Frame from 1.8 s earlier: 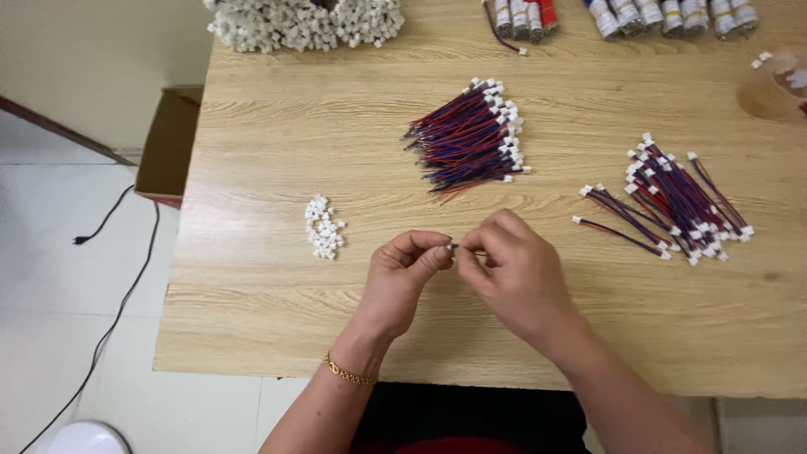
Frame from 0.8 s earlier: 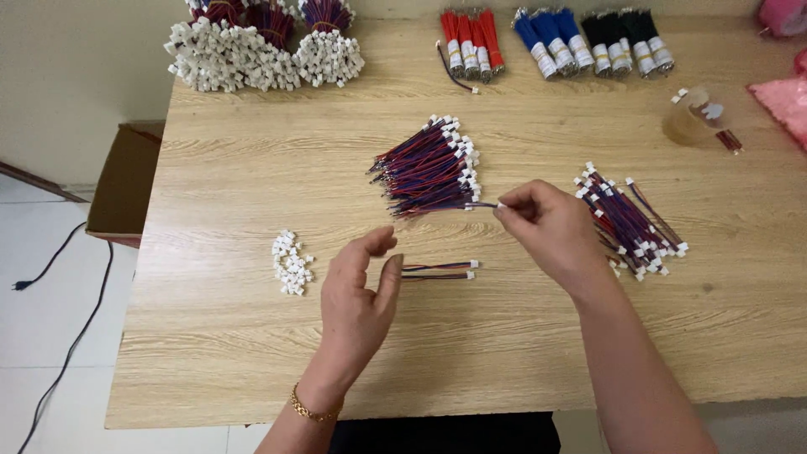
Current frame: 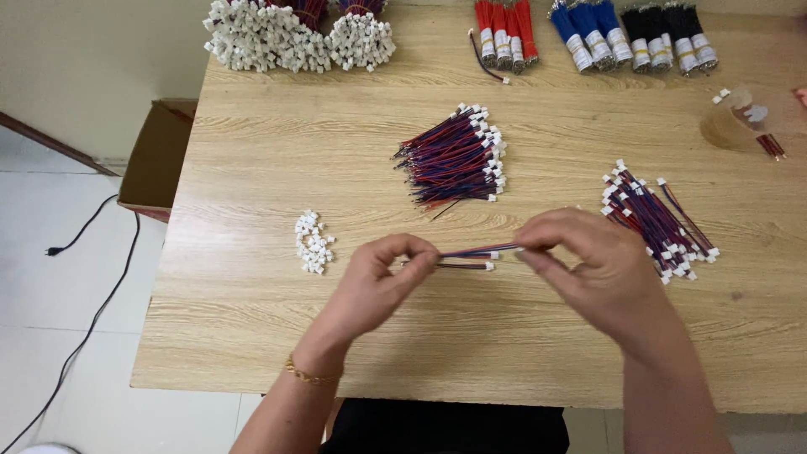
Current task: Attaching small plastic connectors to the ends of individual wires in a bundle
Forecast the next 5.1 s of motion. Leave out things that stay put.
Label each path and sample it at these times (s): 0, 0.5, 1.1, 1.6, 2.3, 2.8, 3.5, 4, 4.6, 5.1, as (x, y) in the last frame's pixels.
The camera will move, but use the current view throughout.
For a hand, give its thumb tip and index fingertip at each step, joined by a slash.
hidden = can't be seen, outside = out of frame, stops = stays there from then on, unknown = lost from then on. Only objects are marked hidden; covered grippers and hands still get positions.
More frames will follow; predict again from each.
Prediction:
red and blue wire lead with white plug: (477, 250) (460, 255) (459, 254) (460, 255) (435, 261) (451, 262) (455, 266) (457, 269) stops
small white plastic connector: hidden hidden hidden hidden hidden hidden (417, 252) (430, 261) stops
left hand: (434, 258)/(436, 265) (437, 258)/(439, 266) (445, 254)/(445, 249) (437, 248)/(444, 249) (427, 268)/(429, 252) (333, 239)/(331, 240) (407, 243)/(422, 240) (420, 248)/(436, 256) stops
right hand: (518, 250)/(522, 246) (452, 269)/(455, 245) (454, 257)/(450, 257) (454, 252)/(452, 256) (444, 263)/(444, 262) (444, 267)/(445, 267) (449, 276)/(453, 276) stops

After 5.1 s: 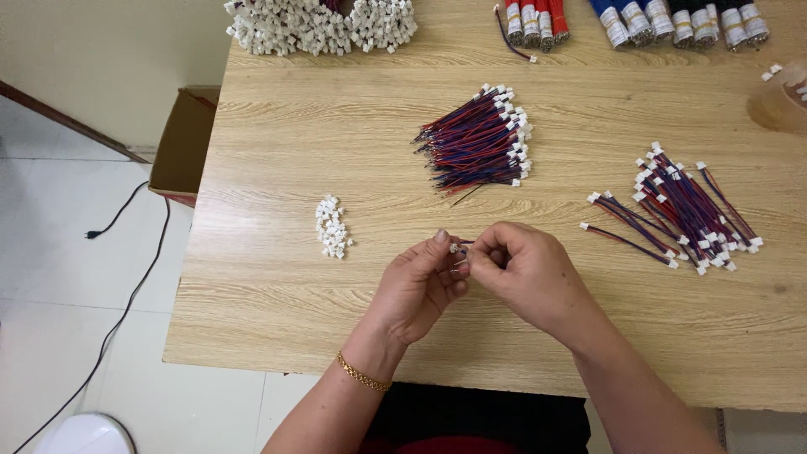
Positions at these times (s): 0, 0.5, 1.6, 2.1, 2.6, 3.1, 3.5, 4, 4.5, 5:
red and blue wire lead with white plug: (482, 253) (483, 255) (483, 256) (480, 251) (480, 250) (465, 249) (470, 270) stops
red and blue wire lead with white plug: hidden hidden hidden hidden hidden hidden hidden (477, 147) (466, 223) (504, 206)
small white plastic connector: (453, 248) (456, 251) (454, 247) (455, 245) (453, 244) hidden hidden hidden hidden (427, 270)
left hand: (445, 234)/(460, 244) (449, 237)/(458, 247) (444, 233)/(447, 237) (445, 232)/(450, 231) (445, 234)/(445, 232) (440, 237)/(441, 234) (435, 245)/(437, 239) (429, 233)/(425, 211) (491, 228)/(501, 223) (446, 233)/(452, 234)
right hand: (471, 262)/(477, 264) (475, 259)/(479, 262) (467, 263)/(467, 257) (470, 250)/(476, 254) (474, 244)/(475, 253) (474, 246)/(473, 223) (502, 151)/(518, 154) (514, 139)/(527, 139) (494, 220)/(507, 189) (562, 182)/(562, 183)

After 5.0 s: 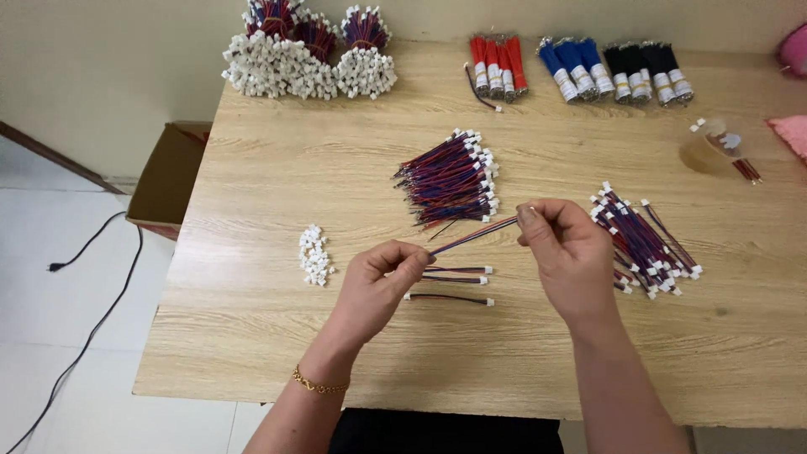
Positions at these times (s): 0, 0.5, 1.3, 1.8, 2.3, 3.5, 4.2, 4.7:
red and blue wire lead with white plug: (475, 235) (443, 268) (442, 268) (442, 268) (442, 275) stops
left hand: (424, 259)/(429, 260) (430, 270)/(433, 274) (422, 267)/(425, 267) (419, 269)/(420, 267) (344, 277)/(339, 262) (414, 271)/(422, 263) (420, 277)/(424, 271) (416, 276)/(421, 273)
right hand: (524, 213)/(524, 215) (447, 272)/(446, 267) (444, 272)/(443, 275) (445, 274)/(444, 260) (441, 281)/(439, 282) (439, 283)/(443, 286) stops

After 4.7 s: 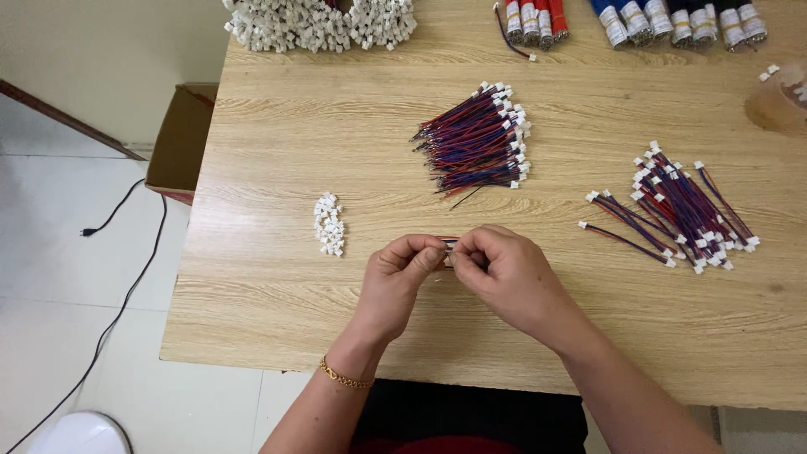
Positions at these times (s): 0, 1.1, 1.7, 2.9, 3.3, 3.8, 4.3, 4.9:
red and blue wire lead with white plug: hidden hidden hidden (486, 180) (537, 178) (500, 250) (516, 263) (466, 253)
left hand: (437, 249)/(442, 246) (431, 237)/(440, 235) (435, 241)/(442, 238) (479, 192)/(477, 187) (454, 173)/(457, 174) (523, 264)/(537, 250) (444, 275)/(453, 270) (452, 261)/(455, 261)
right hand: (456, 258)/(463, 262) (457, 253)/(462, 257) (455, 247)/(460, 255) (505, 191)/(514, 182) (577, 190)/(583, 171) (542, 260)/(547, 233) (587, 268)/(595, 230) (467, 259)/(463, 255)

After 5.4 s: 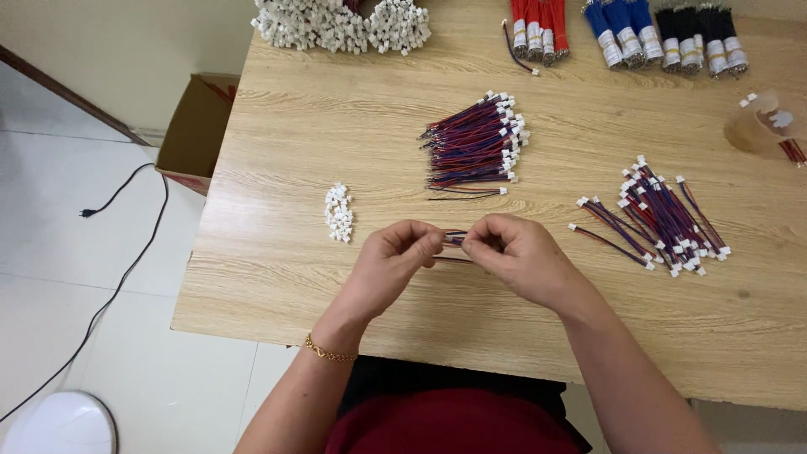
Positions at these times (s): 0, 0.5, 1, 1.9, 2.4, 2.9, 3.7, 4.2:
red and blue wire lead with white plug: (467, 237) (457, 239) (463, 257) (454, 262) (465, 270) (460, 270) stops
small white plastic connector: hidden hidden hidden (386, 240) (434, 259) (436, 264) (438, 268) (432, 258)
left hand: (439, 236)/(442, 237) (430, 244)/(435, 248) (342, 247)/(335, 233) (384, 245)/(386, 225) (427, 260)/(435, 246) (428, 265)/(435, 254) (436, 270)/(438, 258) (426, 261)/(432, 251)
right hand: (465, 249)/(468, 251) (463, 250)/(461, 232) (460, 265)/(460, 265) (447, 271)/(448, 269) (455, 279)/(461, 281) (453, 279)/(461, 281) (448, 276)/(456, 278) (442, 277)/(437, 268)

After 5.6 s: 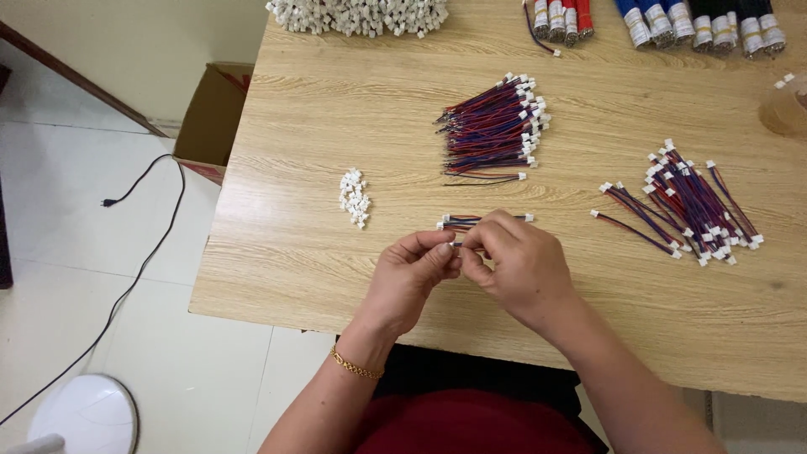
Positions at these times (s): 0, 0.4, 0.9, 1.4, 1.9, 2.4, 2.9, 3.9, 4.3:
red and blue wire lead with white plug: (474, 248) (489, 234) (497, 247) stops
red and blue wire lead with white plug: (484, 180) (484, 180) (488, 179) (497, 217) (506, 227) (473, 243) (477, 231) stops
left hand: (447, 246)/(452, 237) (447, 234)/(449, 228) (439, 226)/(441, 206) (509, 225)/(518, 214) (451, 235)/(455, 235) (461, 245)/(463, 248) (452, 231)/(452, 229) (371, 232)/(359, 224) (369, 226)/(354, 226)
right hand: (466, 247)/(472, 252) (508, 203)/(509, 192) (524, 190)/(524, 181) (529, 225)/(524, 213) (560, 226)/(559, 210) (475, 248)/(474, 246) (476, 240)/(477, 242) (470, 240)/(468, 239) (468, 244)/(468, 244)

